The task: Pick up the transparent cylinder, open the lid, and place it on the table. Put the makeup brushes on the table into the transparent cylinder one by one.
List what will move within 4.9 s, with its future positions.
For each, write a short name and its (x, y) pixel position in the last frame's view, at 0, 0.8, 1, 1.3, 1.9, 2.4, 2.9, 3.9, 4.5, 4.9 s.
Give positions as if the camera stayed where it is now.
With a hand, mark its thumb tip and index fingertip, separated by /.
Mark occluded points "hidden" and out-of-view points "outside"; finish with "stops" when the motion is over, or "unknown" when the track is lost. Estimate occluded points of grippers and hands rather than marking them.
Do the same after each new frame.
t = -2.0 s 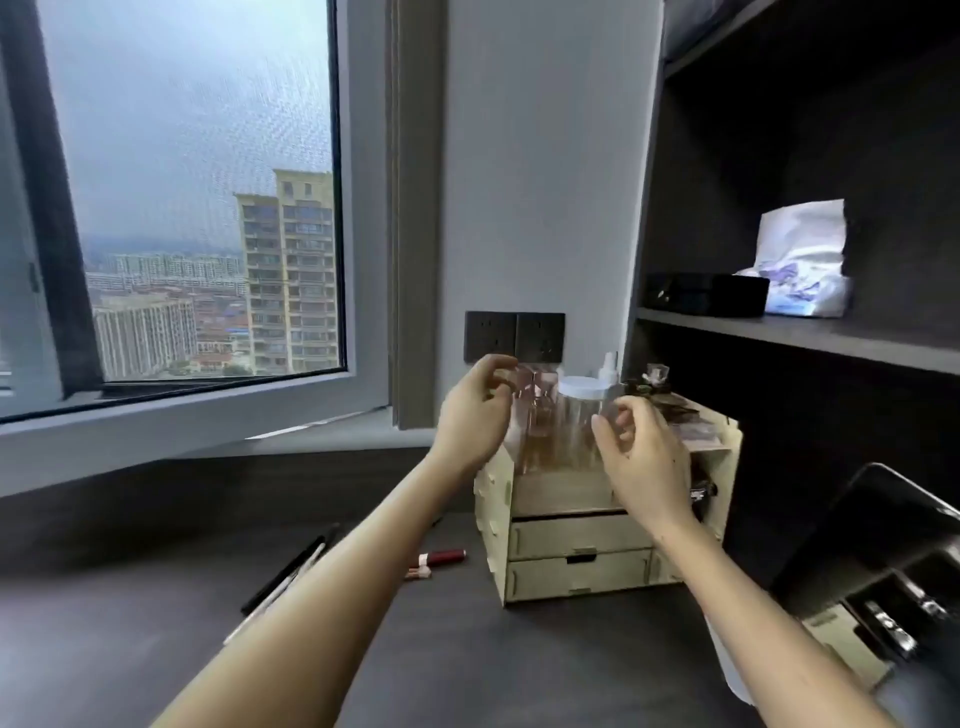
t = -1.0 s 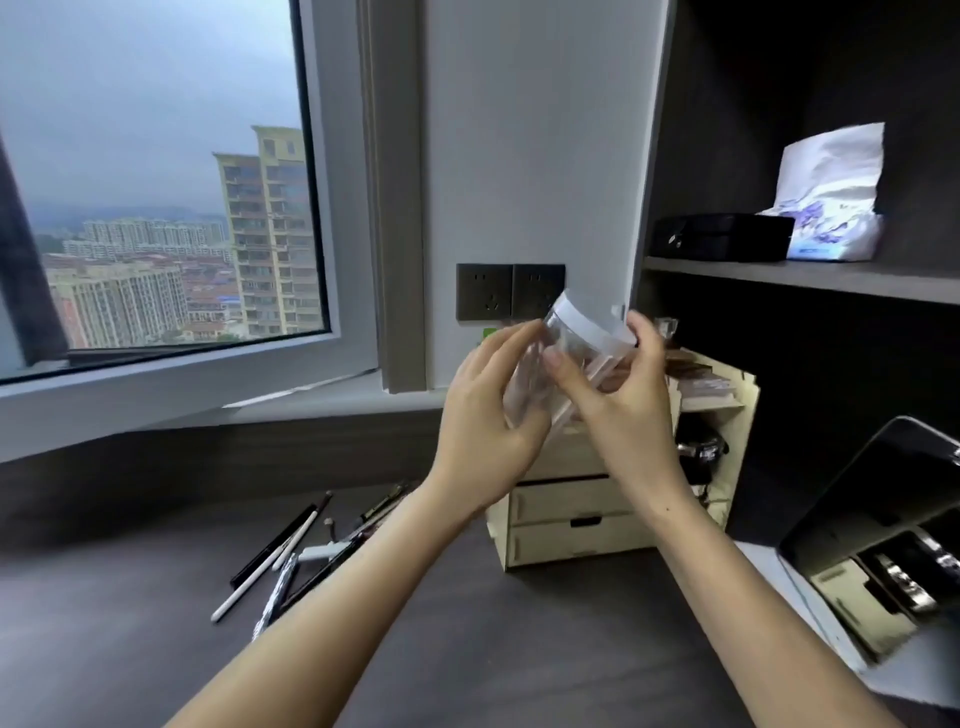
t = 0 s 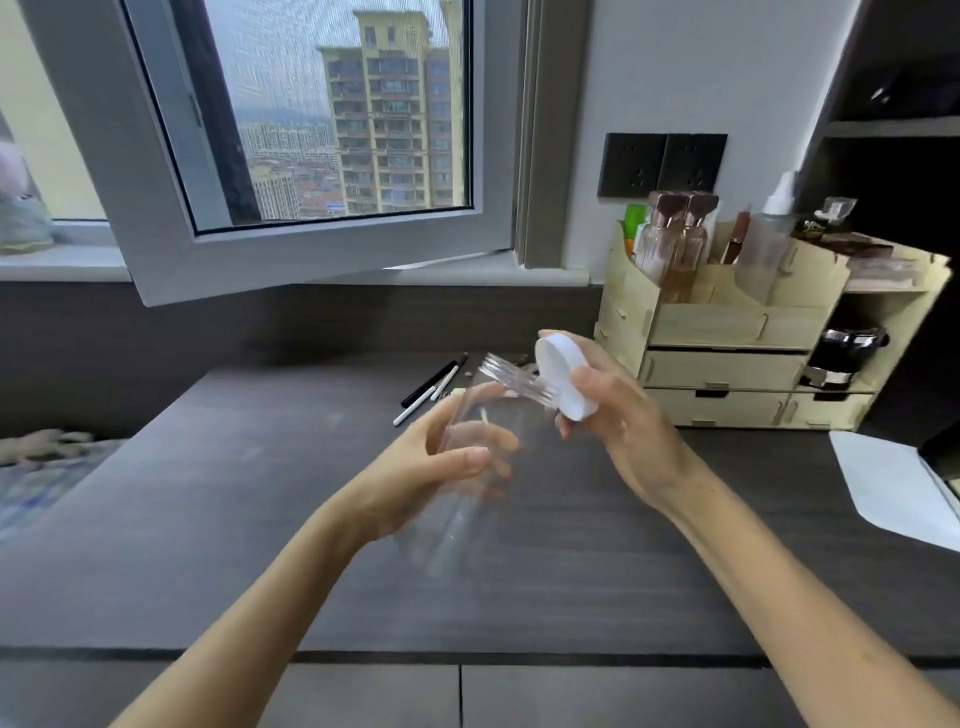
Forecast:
transparent cylinder jar: (473, 468) (357, 400) (365, 411) (403, 425) (404, 434) (391, 428) (391, 427) (404, 427) stops
white round lid: (564, 375) (528, 463) stops
thick black makeup pen: (469, 413) (469, 413) (469, 413) (472, 398) (390, 415) (392, 427) stops
shiny silver makeup pen: (438, 421) (438, 421) (438, 421) (438, 421) (438, 421) (440, 418) (446, 384) (386, 427) stops
red makeup pen with white band: (546, 381) (546, 381) (546, 381) (546, 381) (546, 381) (546, 381) (546, 381) (546, 381) (530, 369) (440, 354)
left hand: (499, 461)/(509, 393) (376, 378)/(325, 351) (378, 391)/(341, 358) (425, 425)/(384, 372) (406, 458)/(409, 385) (392, 455)/(393, 378) (395, 454)/(396, 378) (405, 456)/(409, 378) stops
right hand: (571, 377)/(528, 340) (508, 412)/(493, 402) (501, 402)/(494, 409) (499, 390)/(494, 395) (381, 383)/(391, 382) (434, 386)/(439, 391) (447, 373)/(458, 349) (527, 343)/(520, 344) (567, 374)/(564, 370) (506, 328)/(477, 320)

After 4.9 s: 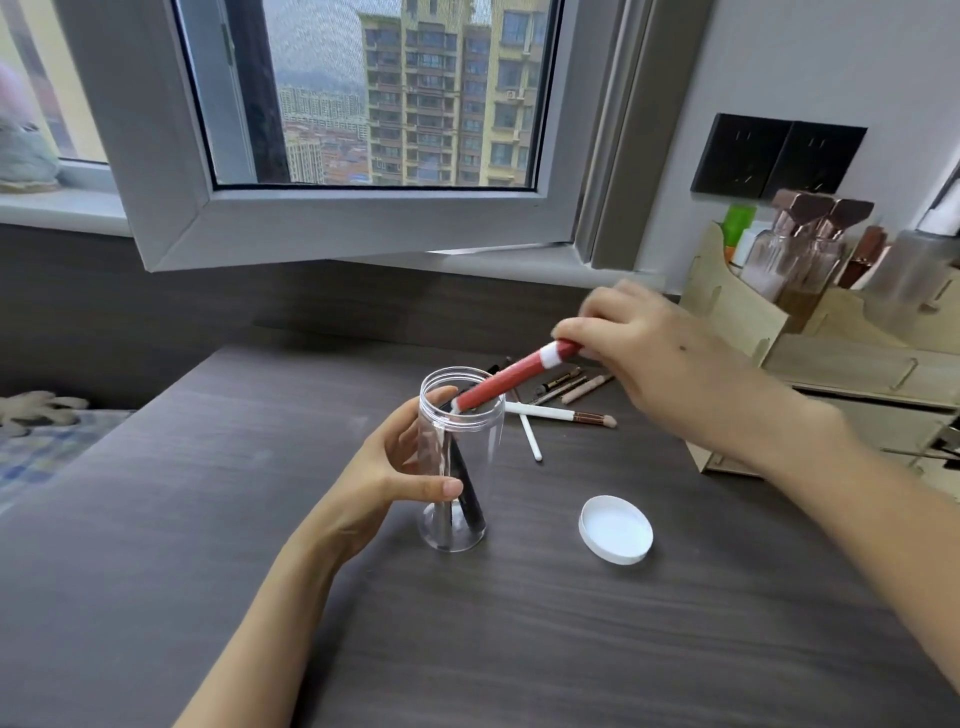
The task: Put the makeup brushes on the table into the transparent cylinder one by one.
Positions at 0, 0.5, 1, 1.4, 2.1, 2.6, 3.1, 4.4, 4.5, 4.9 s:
red makeup pen with white band: (514, 375) (467, 456) (479, 467) stops
pale pink makeup pen: (586, 387) (586, 387) (586, 387) (592, 398) (557, 339) (473, 395) (446, 461) stops
gold makeup tube: (562, 377) (562, 377) (562, 377) (562, 377) (562, 377) (562, 377) (562, 377) (514, 340) (517, 346) (393, 449)
left hand: (463, 499)/(465, 396) (466, 500)/(468, 399) (466, 502)/(471, 398) (466, 500)/(471, 398) (470, 500)/(472, 397) (471, 499)/(476, 401) (412, 445)/(432, 366) (413, 370)/(433, 378) (400, 352)/(439, 369) (408, 330)/(496, 355)
right hand: (599, 349)/(563, 335) (459, 395)/(468, 390) (585, 347)/(580, 362) (608, 413)/(609, 386) (603, 344)/(591, 325) (455, 354)/(476, 322) (572, 351)/(564, 357) (540, 349)/(544, 341) (510, 349)/(525, 348) (419, 353)/(446, 388)

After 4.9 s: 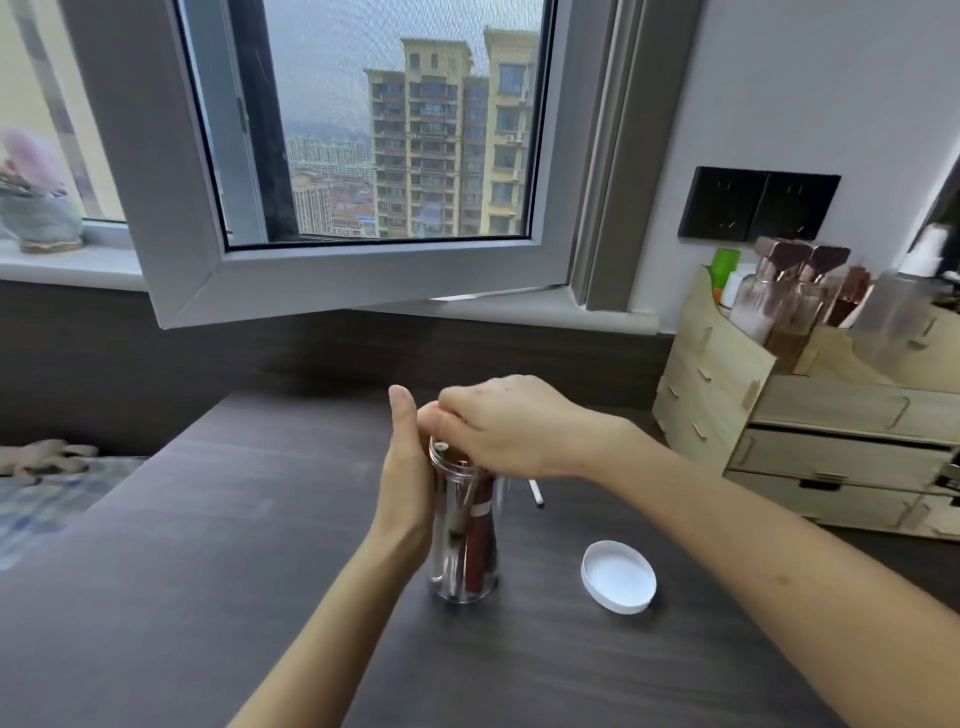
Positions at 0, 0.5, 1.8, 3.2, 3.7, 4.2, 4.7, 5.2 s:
transparent cylinder jar: (465, 521) (398, 496) (395, 495) (403, 493) (414, 498) (421, 495) stops
slim black makeup pencil: (471, 430) (471, 430) (419, 418) (407, 473) stops
white makeup pencil: hidden (458, 460) (458, 460) (443, 361) (401, 499) (399, 523) stops
slim silver makeup pencil: (548, 436) (548, 436) (548, 436) (548, 436) (548, 436) (548, 436) (555, 434) (452, 385)
left hand: (405, 384)/(490, 405) (325, 377)/(422, 412) (351, 389)/(404, 409) (357, 400)/(408, 414) (371, 393)/(431, 401) (382, 396)/(436, 414) stops
right hand: (415, 407)/(442, 439) (491, 415)/(478, 411) (449, 392)/(404, 408) (451, 357)/(450, 371) (419, 415)/(410, 420) (608, 442)/(592, 416) (615, 435)/(605, 415) (523, 355)/(527, 363)

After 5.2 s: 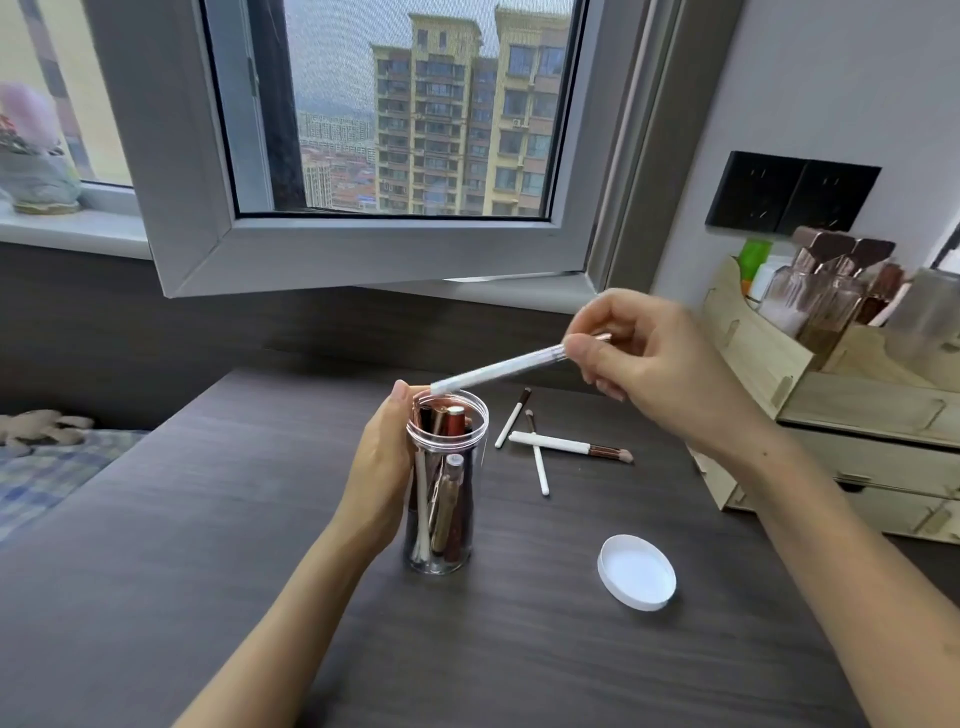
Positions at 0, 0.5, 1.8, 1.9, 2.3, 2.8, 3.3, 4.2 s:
slim silver makeup pencil: (513, 365) (434, 499) stops
thick white makeup brush: (570, 446) (570, 446) (525, 389) (495, 398) (442, 464) hidden hidden hidden
slim white makeup brush: hidden hidden (574, 446) (574, 446) (574, 446) (570, 441) (511, 395) (438, 495)
right hand: (559, 340)/(564, 348) (513, 345)/(490, 373) (591, 331)/(572, 336) (519, 341)/(504, 351) (515, 345)/(493, 346) (622, 443)/(624, 448) (569, 339)/(547, 348) (546, 439)/(550, 425)

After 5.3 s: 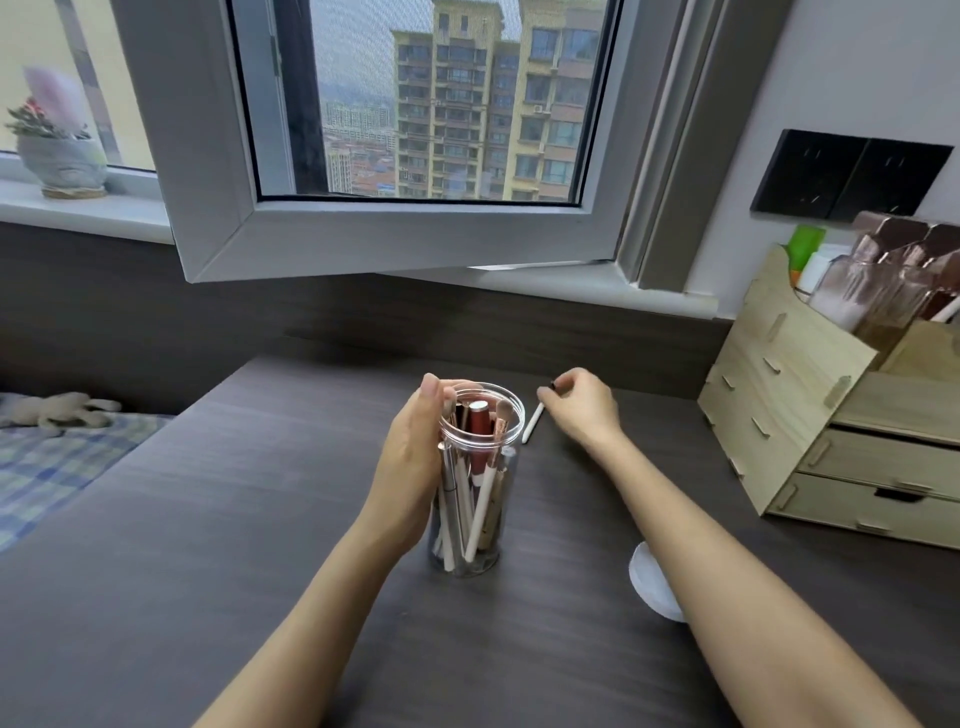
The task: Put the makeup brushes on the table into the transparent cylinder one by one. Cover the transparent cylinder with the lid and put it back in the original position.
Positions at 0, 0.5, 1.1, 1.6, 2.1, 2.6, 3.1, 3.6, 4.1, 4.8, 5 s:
transparent cylinder jar: (474, 480) (474, 480) (472, 488) (476, 486) (477, 492) (529, 523) (551, 537) stops
white round lid: (655, 584) (655, 584) (655, 584) (655, 584) (663, 580) (681, 421) (582, 443) (584, 449) (578, 460) (569, 454) (566, 444)
small white makeup brush: (537, 414) (574, 369) (506, 383) hidden hidden hidden hidden hidden hidden hidden hidden
left hand: (435, 377)/(491, 390) (444, 377)/(489, 393) (509, 378)/(497, 371) (514, 375)/(506, 375) (504, 466)/(472, 394) (563, 532)/(522, 421) (579, 542)/(551, 433) (580, 543)/(551, 430) (581, 545)/(556, 437) (583, 544)/(548, 447) (587, 530)/(553, 436)
right hand: (540, 388)/(551, 389) (565, 375)/(564, 377) (495, 384)/(503, 386) (529, 353)/(493, 343) (619, 584)/(615, 516) (683, 409)/(707, 407) (574, 455)/(610, 438) (577, 480)/(602, 442) (527, 480)/(575, 379) (530, 463)/(576, 376) (582, 460)/(616, 374)

